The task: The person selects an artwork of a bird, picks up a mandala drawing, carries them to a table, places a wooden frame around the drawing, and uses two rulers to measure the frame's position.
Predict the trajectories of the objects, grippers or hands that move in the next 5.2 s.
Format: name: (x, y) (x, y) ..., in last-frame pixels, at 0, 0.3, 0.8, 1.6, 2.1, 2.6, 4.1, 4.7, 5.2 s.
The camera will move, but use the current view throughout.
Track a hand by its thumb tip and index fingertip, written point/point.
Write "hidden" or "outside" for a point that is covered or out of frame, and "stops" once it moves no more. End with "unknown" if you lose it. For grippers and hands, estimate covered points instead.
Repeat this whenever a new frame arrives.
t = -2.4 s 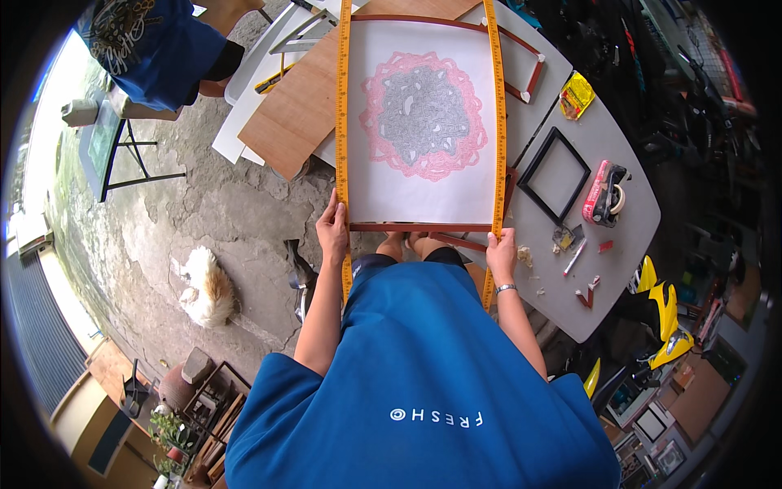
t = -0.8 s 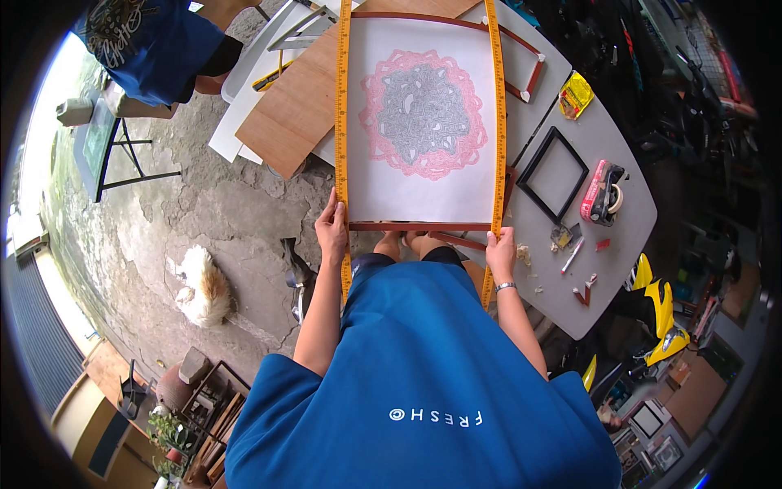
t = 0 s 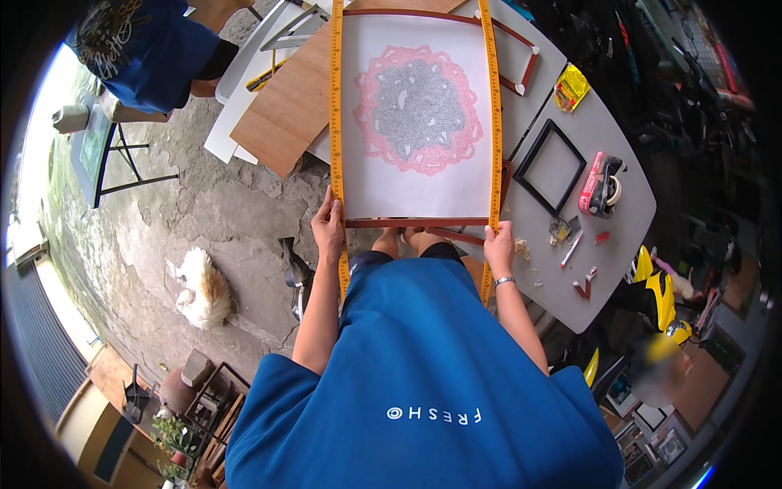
long yellow ruler: (336, 137) (336, 136) (336, 136) (336, 136) (335, 136) (336, 136) (342, 110) (342, 112) (339, 126)
long yellow ruler: (497, 139) (498, 140) (498, 141) (497, 139) (496, 139) (497, 139) (502, 108) (499, 110) (498, 127)

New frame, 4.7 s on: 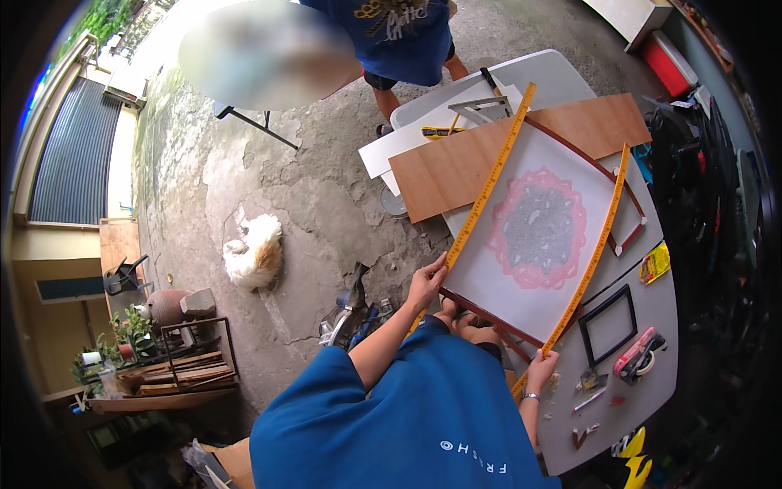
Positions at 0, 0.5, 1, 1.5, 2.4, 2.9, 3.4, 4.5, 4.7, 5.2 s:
long yellow ruler: (594, 259) (586, 273) (582, 279) stops

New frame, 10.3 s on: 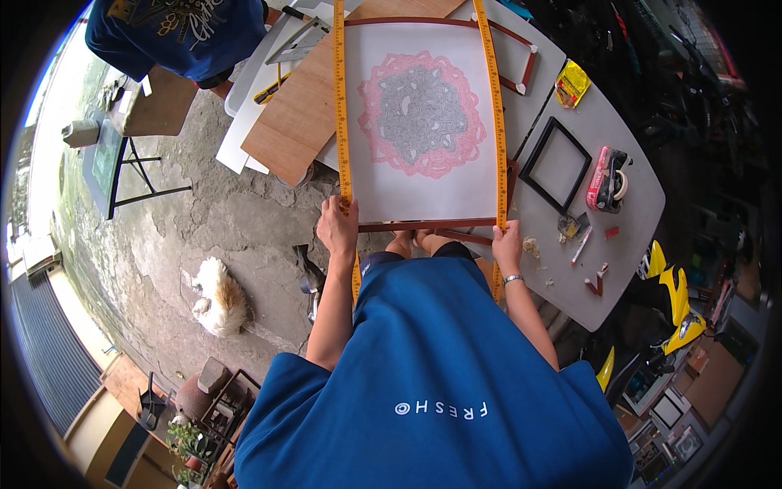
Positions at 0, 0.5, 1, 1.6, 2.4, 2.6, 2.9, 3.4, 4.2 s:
long yellow ruler: (342, 137) (343, 137) (342, 136) (341, 137) (351, 122) (366, 120) (556, 79) (647, 234) (689, 214)
long yellow ruler: (501, 139) (501, 139) (500, 139) (557, 166) stops
large reddish-brown wooden frame: (426, 225) (426, 225) (426, 225) (429, 226) (430, 235) (446, 240) (531, 208) (491, 109) (615, 188)
left hand: (353, 202)/(341, 202) (353, 202)/(340, 201) (347, 189)/(340, 188) (345, 190)/(341, 191) (351, 190)/(349, 182) (366, 205)/(361, 186) (452, 247)/(440, 209) (549, 219)/(579, 215) (681, 330)/(707, 284)

